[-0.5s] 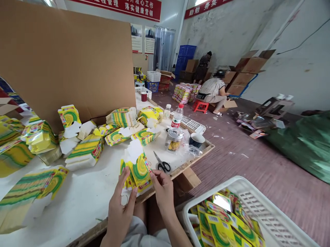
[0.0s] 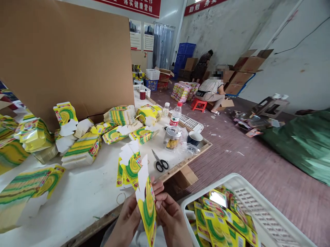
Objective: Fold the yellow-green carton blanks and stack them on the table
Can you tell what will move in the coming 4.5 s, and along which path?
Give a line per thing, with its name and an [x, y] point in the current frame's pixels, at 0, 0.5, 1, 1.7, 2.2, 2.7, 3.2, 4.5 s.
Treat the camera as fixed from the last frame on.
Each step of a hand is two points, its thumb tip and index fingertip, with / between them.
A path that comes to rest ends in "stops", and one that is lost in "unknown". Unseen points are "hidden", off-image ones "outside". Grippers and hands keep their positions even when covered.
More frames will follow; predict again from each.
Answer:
yellow-green carton blank: [147, 204] [152, 205] [166, 218] [167, 225] [167, 230] [223, 215] hidden hidden
yellow-green carton blank: [134, 165] [134, 165] [134, 165] [134, 165] [134, 165] [134, 165] [135, 172] [159, 202]
left hand: [140, 204]/[150, 187] [149, 205]/[158, 197] [160, 212]/[158, 190] [166, 217]/[166, 199] [167, 220]/[166, 198] [150, 196]/[147, 176] [127, 196]/[136, 186] [155, 206]/[145, 184]
right hand: [156, 201]/[155, 201] [161, 213]/[158, 210] [173, 215]/[174, 196] [182, 209]/[174, 201] [171, 209]/[169, 200] [202, 206]/[203, 205] [168, 193]/[156, 191] [167, 209]/[169, 194]

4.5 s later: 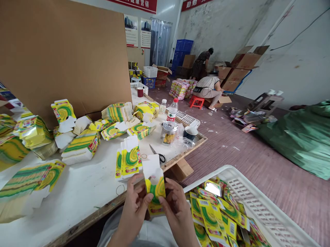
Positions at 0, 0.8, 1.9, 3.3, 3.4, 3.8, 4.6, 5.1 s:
yellow-green carton blank: [155, 189] [163, 213] [157, 206] hidden hidden hidden hidden hidden
yellow-green carton blank: [133, 156] [133, 156] [133, 156] [136, 164] [158, 180] [169, 181] [151, 198] [152, 192]
left hand: [151, 192]/[142, 175] [159, 206]/[159, 185] [158, 200]/[158, 182] [128, 179]/[135, 172] [140, 192]/[149, 184] [161, 212]/[171, 202] [149, 209]/[156, 184] [151, 191]/[150, 178]
right hand: [162, 195]/[164, 182] [175, 191]/[170, 185] [162, 197]/[163, 183] [178, 185]/[168, 182] [174, 185]/[164, 183] [171, 189]/[166, 184] [158, 198]/[156, 191] [157, 195]/[157, 201]

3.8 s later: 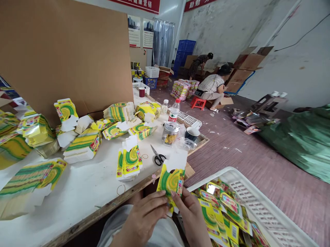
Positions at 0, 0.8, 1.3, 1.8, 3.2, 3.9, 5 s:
yellow-green carton blank: [171, 182] [153, 198] [153, 193] [157, 191] [165, 211] [162, 207] [165, 211]
left hand: [162, 213]/[173, 204] [150, 210]/[158, 185] [152, 191]/[151, 178] [154, 193]/[142, 171] [160, 206]/[161, 186] [158, 204]/[160, 183] [163, 205]/[163, 187]
right hand: [173, 190]/[168, 184] [159, 198]/[157, 191] [158, 196]/[158, 201] [162, 195]/[164, 186] [175, 198]/[166, 188] [164, 198]/[165, 185] [171, 192]/[170, 190]

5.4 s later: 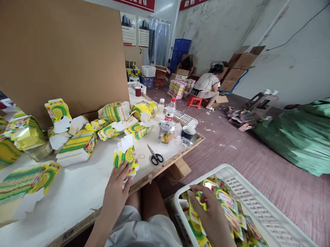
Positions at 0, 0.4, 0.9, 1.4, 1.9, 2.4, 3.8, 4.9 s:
yellow-green carton blank: [129, 156] [129, 156] [128, 158] [134, 188] [133, 182] [142, 181] [153, 204] [149, 199]
left hand: [132, 175]/[131, 165] [128, 178]/[132, 174] [126, 176]/[125, 166] [126, 189]/[136, 177] [133, 183]/[138, 179] [139, 185]/[130, 170] [148, 200]/[150, 179] [147, 194]/[149, 178]
right hand: [190, 189]/[191, 188] [145, 172]/[141, 171] [138, 166]/[139, 167] [142, 186]/[143, 186] [141, 191]/[141, 192] [148, 187]/[150, 176] [165, 186]/[157, 181] [153, 191]/[153, 179]

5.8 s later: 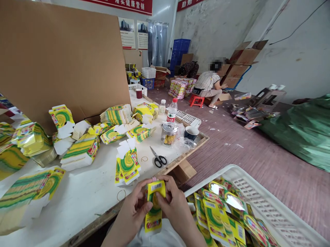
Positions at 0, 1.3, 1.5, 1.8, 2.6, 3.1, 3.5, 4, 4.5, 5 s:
yellow-green carton blank: [155, 204] [162, 217] [212, 204] hidden hidden hidden hidden hidden hidden hidden
yellow-green carton blank: [127, 163] [127, 163] [127, 163] [128, 160] [154, 194] [150, 199] [147, 194] [150, 192] stops
left hand: [152, 200]/[151, 181] [156, 195]/[159, 188] [141, 182]/[137, 167] [132, 178]/[132, 168] [142, 200]/[142, 177] [146, 210]/[152, 192] [147, 193]/[149, 188] [147, 190]/[146, 179] [146, 189]/[133, 173] [149, 191]/[139, 174]
right hand: [158, 193]/[157, 181] [173, 194]/[171, 197] [209, 188]/[210, 189] [185, 186]/[185, 187] [162, 192]/[159, 187] [159, 194]/[156, 192] [153, 196]/[154, 200] [155, 192]/[156, 197] stops

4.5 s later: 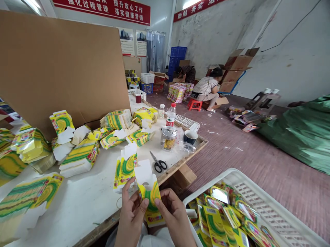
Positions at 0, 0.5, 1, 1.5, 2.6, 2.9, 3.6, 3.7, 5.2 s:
yellow-green carton blank: [150, 197] [150, 198] [151, 196] [154, 204] [162, 220] [158, 216] [157, 214] [157, 214] hidden
left hand: [146, 195]/[133, 178] [149, 197]/[138, 179] [150, 196]/[139, 178] [150, 206]/[147, 185] [156, 217]/[157, 193] [154, 213]/[156, 193] [154, 211]/[156, 192] unknown
right hand: [155, 197]/[156, 199] [155, 196]/[156, 201] [156, 194]/[157, 200] [160, 198]/[159, 185] [172, 193]/[165, 188] [159, 202]/[157, 189] [159, 205]/[157, 190] [160, 205]/[156, 189] [175, 189]/[174, 187]

